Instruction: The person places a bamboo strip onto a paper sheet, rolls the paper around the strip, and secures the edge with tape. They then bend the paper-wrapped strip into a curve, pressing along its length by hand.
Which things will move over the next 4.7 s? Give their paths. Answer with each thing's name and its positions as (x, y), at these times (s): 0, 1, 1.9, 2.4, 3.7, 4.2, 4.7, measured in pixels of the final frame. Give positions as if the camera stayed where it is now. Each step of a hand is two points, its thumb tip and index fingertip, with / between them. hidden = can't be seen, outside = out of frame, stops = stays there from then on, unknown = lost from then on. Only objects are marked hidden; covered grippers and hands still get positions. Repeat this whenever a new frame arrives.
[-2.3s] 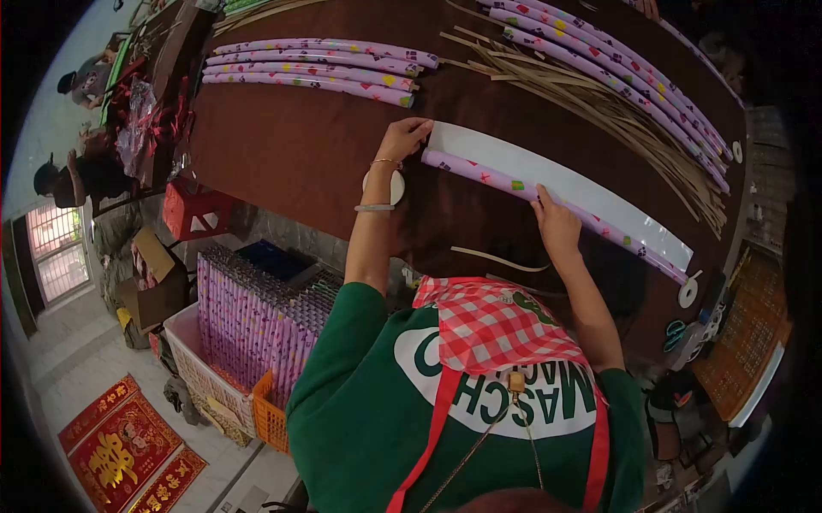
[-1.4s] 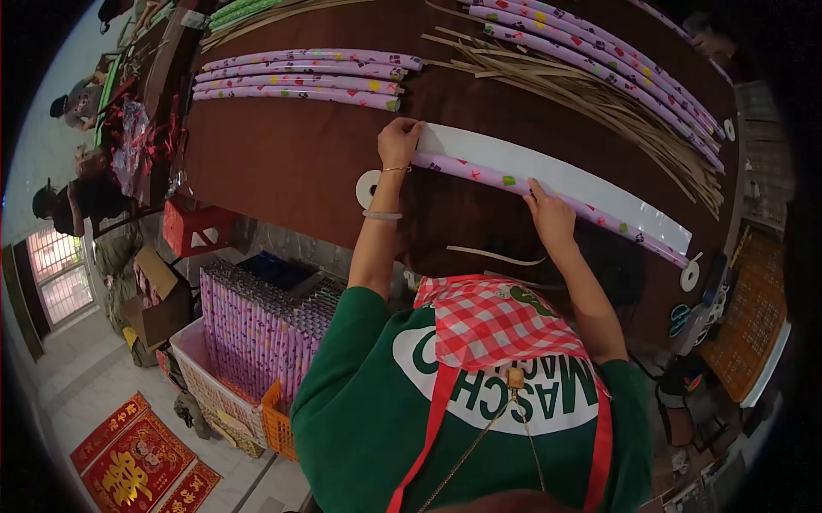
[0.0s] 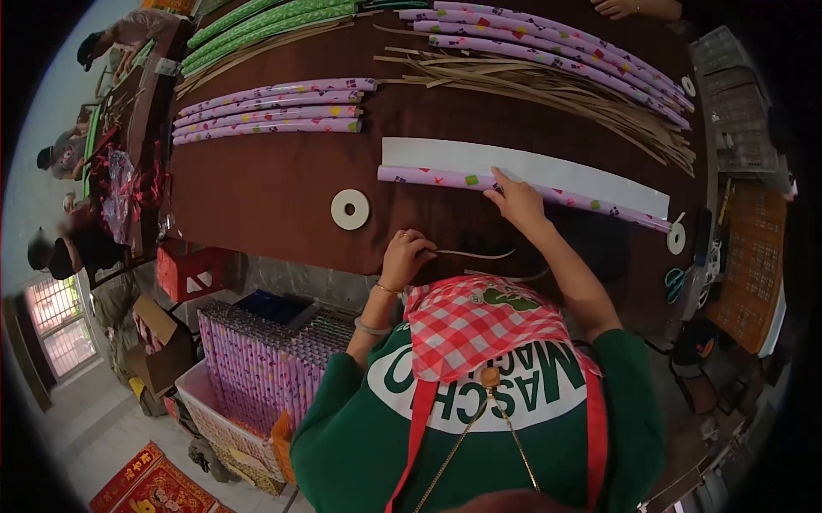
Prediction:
thin bamboo strip: (475, 255) (503, 206) (488, 231) (513, 221) (508, 165) stops
left hand: (433, 258)/(433, 246) (391, 204)/(394, 200) (369, 202)/(367, 182) (382, 192)/(382, 186) (385, 143)/(364, 138) stops
right hand: (487, 193)/(495, 170) (593, 248)/(582, 249) (617, 256)/(607, 270) (631, 260)/(625, 253) (611, 197)/(612, 197) (610, 196)/(612, 196) (611, 189)/(613, 188)

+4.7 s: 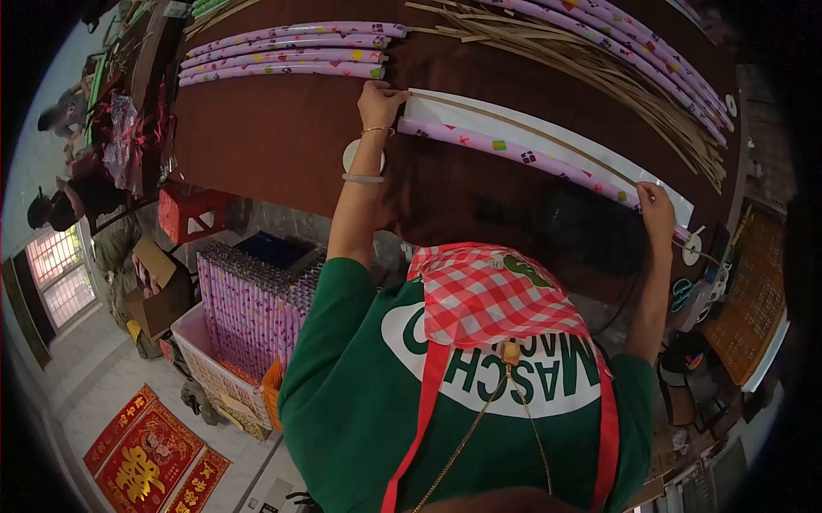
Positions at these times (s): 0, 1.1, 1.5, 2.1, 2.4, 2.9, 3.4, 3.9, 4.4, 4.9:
thin bamboo strip: (542, 133) (563, 138) stops
right hand: (641, 186)/(642, 185) (639, 177)/(640, 175) (636, 169)/(637, 169) (635, 169)/(636, 168) (634, 171)/(635, 169) (634, 169)/(634, 168) (634, 169)/(637, 167) (610, 157)/(619, 160) stops

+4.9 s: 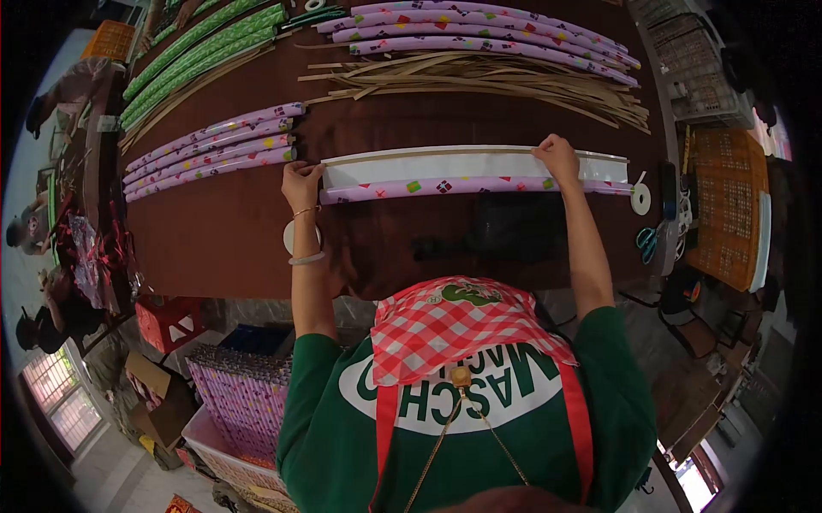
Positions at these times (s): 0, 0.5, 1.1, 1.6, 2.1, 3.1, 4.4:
right hand: (532, 152)/(541, 150) (521, 151)/(531, 150) (500, 151)/(510, 148) (477, 151)/(487, 148) (467, 151)/(476, 147) (454, 153)/(464, 149) (446, 150)/(456, 146)

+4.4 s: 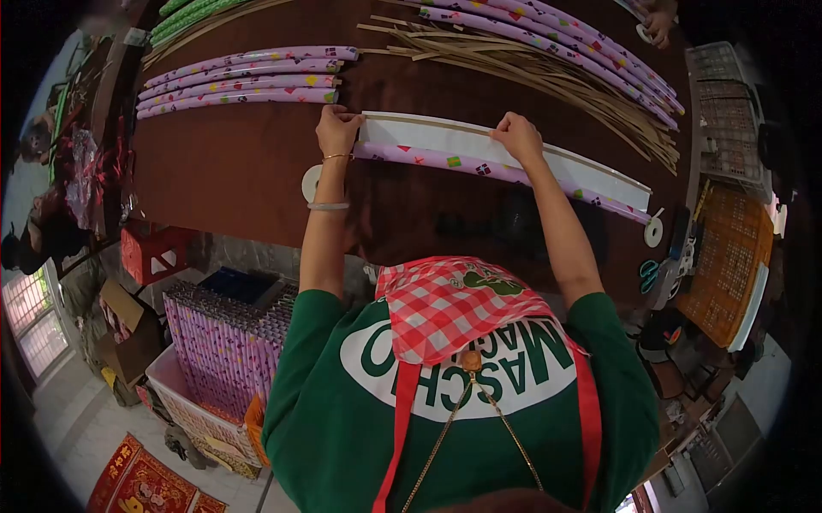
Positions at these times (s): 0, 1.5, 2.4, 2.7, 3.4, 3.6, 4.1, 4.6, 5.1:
thin bamboo strip: (514, 139) (504, 137) (499, 136) (503, 137) (531, 147) (534, 151) (570, 159) (602, 161) (596, 160)
purple patterned paper sheet, partly rolled: (511, 163) (503, 163) (496, 160) (500, 162) (522, 172) (525, 177) (556, 180) (583, 183) (579, 182)
left hand: (362, 116)/(342, 111) (363, 117)/(342, 109) (419, 135)/(419, 130) (396, 132)/(393, 127) (479, 158)/(478, 146) (551, 204)/(554, 198) (560, 171)/(557, 167) (567, 159)/(562, 157) (570, 161)/(564, 158)
right hand: (491, 134)/(501, 133) (450, 138)/(437, 125) (460, 140)/(443, 128) (464, 140)/(443, 127) (533, 249)/(531, 239) (542, 267)/(542, 258) (612, 243)/(611, 238) (653, 199)/(654, 191) (636, 192)/(642, 186)

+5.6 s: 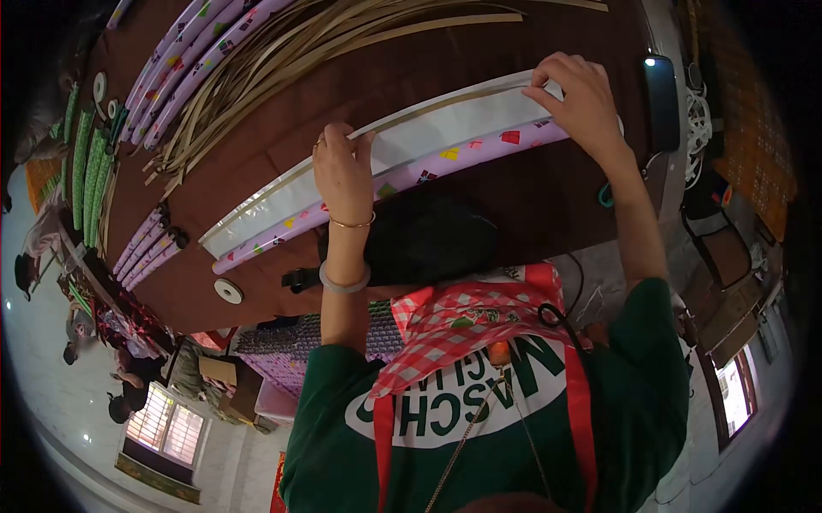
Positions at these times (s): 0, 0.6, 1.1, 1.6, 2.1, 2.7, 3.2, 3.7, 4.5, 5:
thin bamboo strip: (366, 133) (376, 126) (379, 119) (381, 114) (386, 113) (382, 112) (381, 114) (373, 128) (357, 119) (357, 119)
purple patterned paper sheet, partly rolled: (380, 167) (390, 164) (396, 162) (400, 159) (407, 156) (405, 155) (406, 156) (396, 169) (376, 175) (366, 180)
left hand: (369, 135)/(349, 137) (366, 131)/(385, 103) (419, 102)/(466, 97) (423, 100)/(471, 96) (427, 99)/(472, 95) (426, 100)/(470, 97) (427, 100)/(475, 95) (404, 112)/(477, 108) (375, 131)/(472, 128) (297, 233)/(284, 205)
right hand: (529, 90)/(540, 83) (559, 78)/(559, 72) (555, 74)/(558, 71) (556, 73)/(559, 69) (559, 74)/(582, 55) (549, 73)/(584, 46) (503, 143)/(514, 109) (488, 168)/(490, 139) stops

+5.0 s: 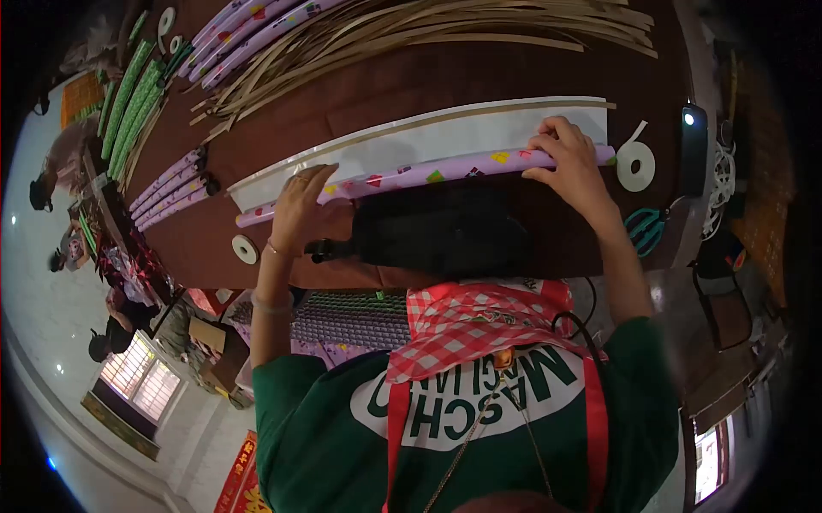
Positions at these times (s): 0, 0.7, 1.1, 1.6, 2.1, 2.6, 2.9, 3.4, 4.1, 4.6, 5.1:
purple patterned paper sheet, partly rolled: (419, 162) (408, 144) (432, 141) (444, 137) (443, 138) (429, 144) (418, 150) stops
white tape roll with loose end: (635, 167) (635, 167) (643, 166) (688, 173) (659, 151) stops
left hand: (339, 198)/(334, 167) (349, 181)/(344, 160) (342, 179)/(343, 158) (351, 182)/(345, 159) (349, 182)/(349, 161) (356, 184)/(353, 166) stops
right hand: (531, 174)/(537, 149) (546, 155)/(550, 127) (579, 165)/(620, 129) (674, 168)/(722, 176) (567, 163)/(570, 132) (568, 156)/(570, 130) (568, 160)/(569, 136) (503, 141)/(510, 123) (455, 101)/(465, 99) (538, 97)/(540, 93) (525, 168)/(526, 139)

